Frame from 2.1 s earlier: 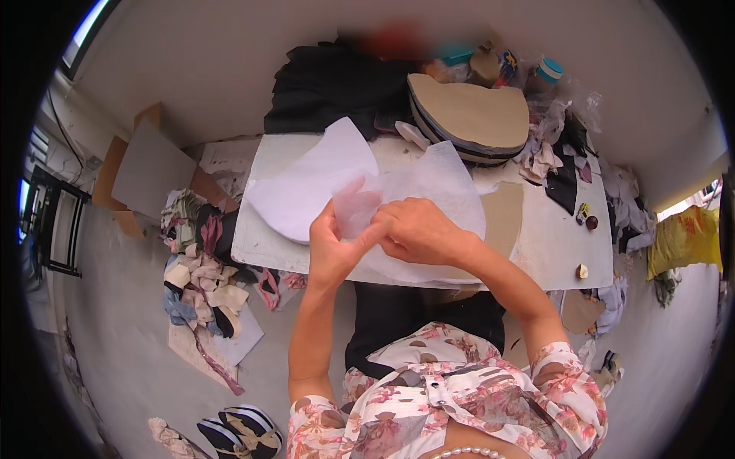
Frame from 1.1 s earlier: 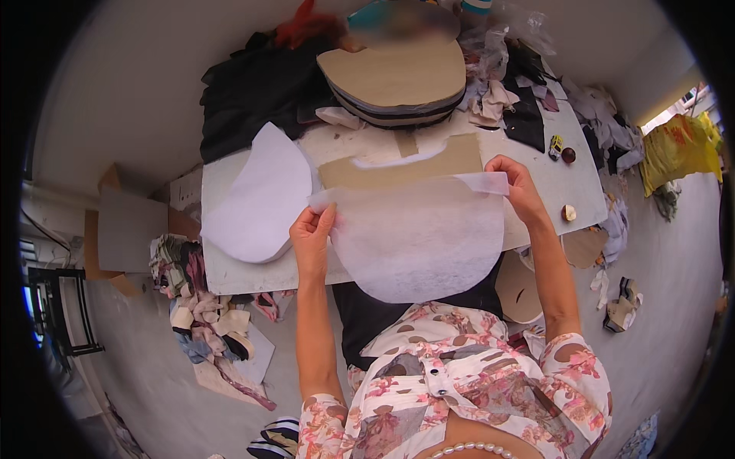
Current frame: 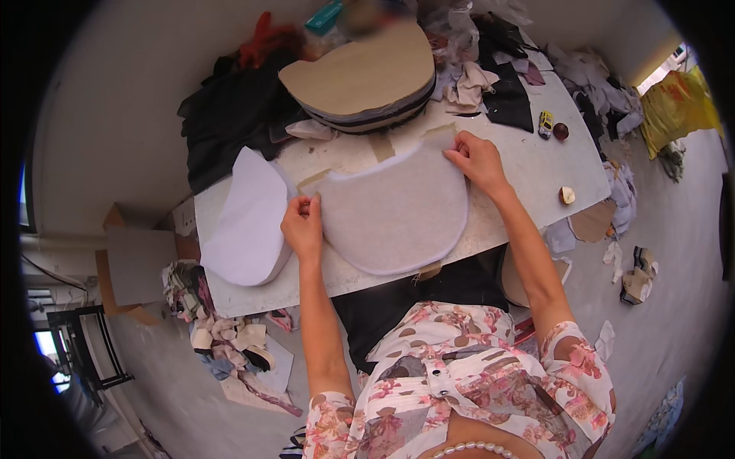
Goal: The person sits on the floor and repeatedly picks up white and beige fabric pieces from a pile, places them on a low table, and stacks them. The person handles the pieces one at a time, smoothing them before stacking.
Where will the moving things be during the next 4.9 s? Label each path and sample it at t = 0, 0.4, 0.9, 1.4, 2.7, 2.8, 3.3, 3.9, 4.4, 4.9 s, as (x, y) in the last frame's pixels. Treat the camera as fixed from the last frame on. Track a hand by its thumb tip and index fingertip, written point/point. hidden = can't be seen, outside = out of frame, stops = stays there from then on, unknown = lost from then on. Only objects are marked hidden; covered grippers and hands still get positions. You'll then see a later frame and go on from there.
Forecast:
beige fabric piece: (362, 76) (362, 76) (352, 76) (357, 93) (404, 303) (409, 345) (394, 307) (393, 308) (389, 304) (386, 306)
left hand: (315, 194)/(309, 199) (357, 212)/(336, 184) (339, 202)/(315, 179) (311, 135)/(332, 130) (287, 316)/(298, 327) (326, 339)/(332, 345) (353, 288)/(354, 280) (348, 287)/(347, 280) (348, 303)/(355, 298) (287, 310)/(285, 307)
right hand: (444, 154)/(455, 148) (418, 187)/(416, 148) (364, 110)/(370, 98) (378, 151)/(373, 145) (532, 280)/(516, 265) (491, 298)/(483, 284) (429, 162)/(443, 159) (441, 172)/(435, 165) (385, 302)/(367, 272) (471, 279)/(468, 269)

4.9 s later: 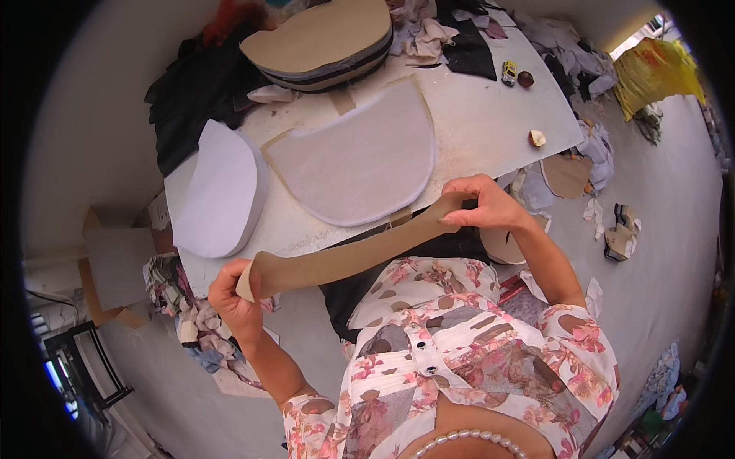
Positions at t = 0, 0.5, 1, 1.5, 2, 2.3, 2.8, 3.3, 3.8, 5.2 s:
beige fabric piece: (356, 255) (341, 157) (352, 168) (359, 171) (348, 172) (356, 161) (359, 172) (363, 155) stops
left hand: (254, 267)/(252, 265) (205, 188)/(215, 166) (247, 165)/(260, 158) (279, 154)/(280, 167) (279, 154)/(276, 160) (281, 154)/(274, 155) (333, 166)/(315, 137) (337, 188)/(312, 151) (332, 184)/(311, 149) (342, 181)/(320, 146)
right hand: (444, 221)/(440, 212) (475, 77)/(462, 76) (442, 83)/(433, 85) (415, 98)/(422, 97) (382, 136)/(374, 114) (369, 230)/(349, 223) (380, 150)/(370, 112) (410, 134)/(410, 101) (524, 146)/(533, 126) (636, 265)/(591, 181)

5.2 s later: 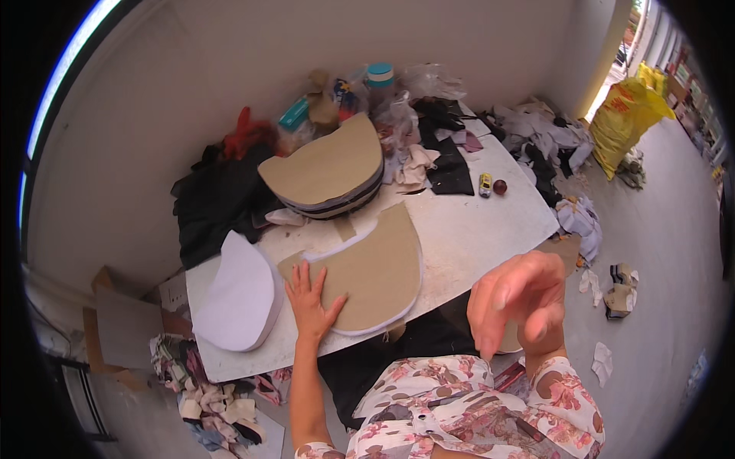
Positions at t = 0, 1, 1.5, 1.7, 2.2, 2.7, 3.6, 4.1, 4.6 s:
sheer white fabric piece: (238, 298) (232, 304) (232, 300) (223, 294) (227, 303) (215, 230) (264, 374) (352, 320) (359, 287)
left hand: (344, 298)/(324, 268) (225, 370)/(223, 366) (229, 338)/(214, 332) (235, 338)/(219, 331) (217, 335)/(228, 339) (224, 349)/(219, 350) (245, 382)/(245, 372) (276, 308)/(284, 310) (290, 280)/(291, 287)
right hand: (540, 340)/(493, 297) (246, 328)/(248, 323) (244, 316)/(249, 316) (239, 289)/(244, 292) (240, 317)/(242, 314) (223, 208)/(219, 215) (321, 323)/(318, 321) (412, 246)/(418, 244) (395, 218)/(408, 222)

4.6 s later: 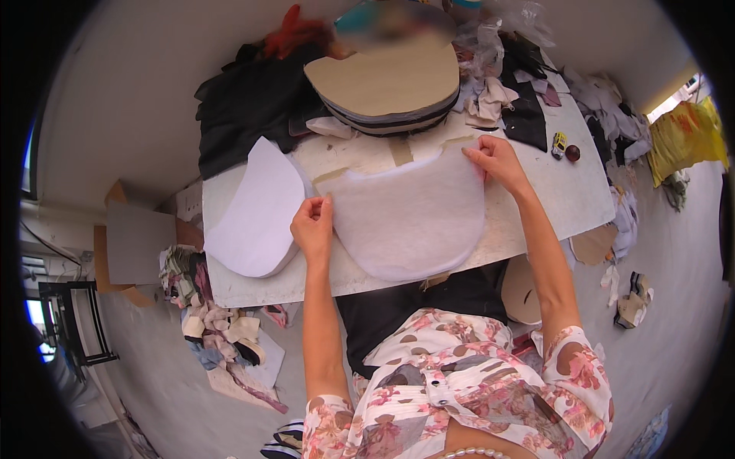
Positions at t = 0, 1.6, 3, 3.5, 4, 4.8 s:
beige fabric piece: (387, 80) (387, 80) (376, 75) (361, 139) (386, 161) (402, 221)
left hand: (328, 197)/(326, 205) (393, 218)/(402, 193) (338, 132)/(361, 134) (323, 126)/(318, 115) (264, 164)/(277, 151) (324, 191)/(328, 200)
right hand: (464, 152)/(476, 161) (418, 263)/(422, 257) (380, 121)/(383, 120) (406, 110)/(394, 102) (494, 91)/(477, 85) (465, 155)/(466, 154)

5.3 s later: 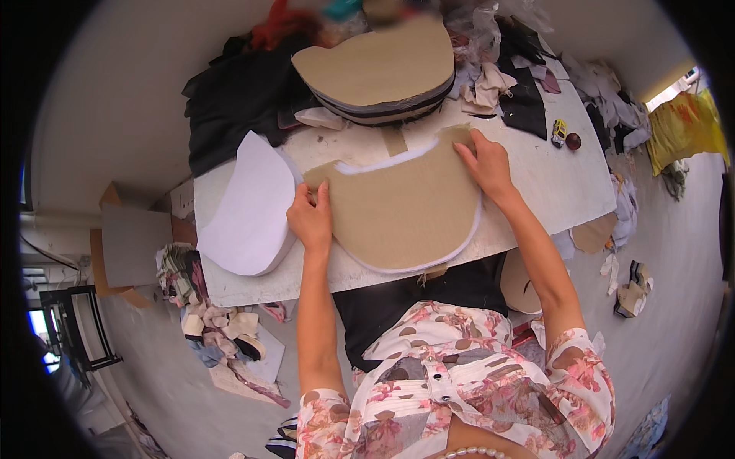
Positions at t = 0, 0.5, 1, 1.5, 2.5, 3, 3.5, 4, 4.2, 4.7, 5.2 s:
sheer white fabric piece: (247, 213) (247, 213) (247, 213) (238, 214) (202, 212) (279, 302) (328, 288) (402, 237) (402, 217) stops
left hand: (325, 183)/(315, 194) (351, 196)/(327, 170) (369, 201)/(348, 171) (221, 280)/(219, 269) (236, 265)/(224, 251) (262, 261)/(264, 247) (261, 290)/(267, 288) (316, 202)/(322, 206) (319, 189)/(321, 196) (325, 189)/(314, 191) (368, 204)/(348, 174)
right hand: (456, 146)/(471, 146) (438, 173)/(446, 130) (433, 162)/(433, 136) (253, 241)/(255, 234) (250, 177)/(250, 178) (303, 304)/(276, 291) (432, 233)/(438, 218) (472, 162)/(474, 163) (466, 148)/(471, 153) (458, 152)/(470, 142) (434, 184)/(435, 147)

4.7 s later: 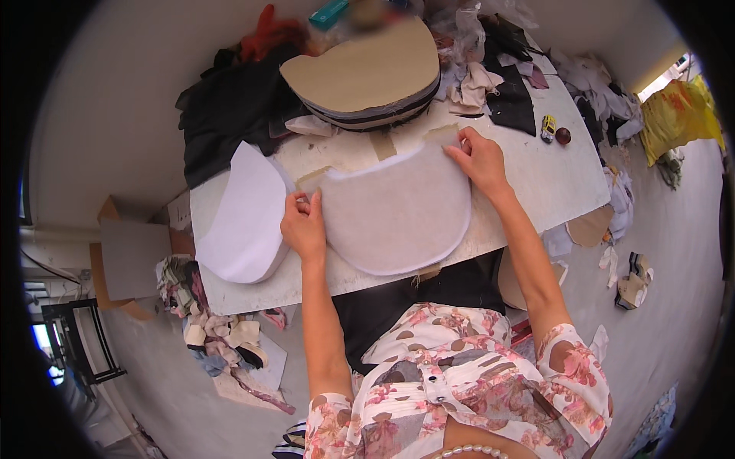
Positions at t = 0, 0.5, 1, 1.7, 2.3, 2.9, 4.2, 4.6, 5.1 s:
beige fabric piece: (365, 75) (365, 75) (362, 65) (355, 153) (372, 213) (389, 215) (360, 226) stops
left hand: (318, 196)/(307, 198) (361, 209)/(339, 180) (312, 178)/(317, 169) (306, 139)/(301, 129) (258, 202)/(266, 188) (312, 193)/(308, 205) (334, 232)/(305, 192) (214, 279)/(216, 260) (236, 257)/(219, 252)
right hand: (447, 153)/(459, 143) (425, 186)/(424, 150) (354, 96)/(357, 93) (378, 113)/(365, 111) (483, 118)/(467, 114) (445, 143)/(457, 138) (418, 177)/(416, 142) (263, 241)/(263, 228) (260, 225)/(264, 223)

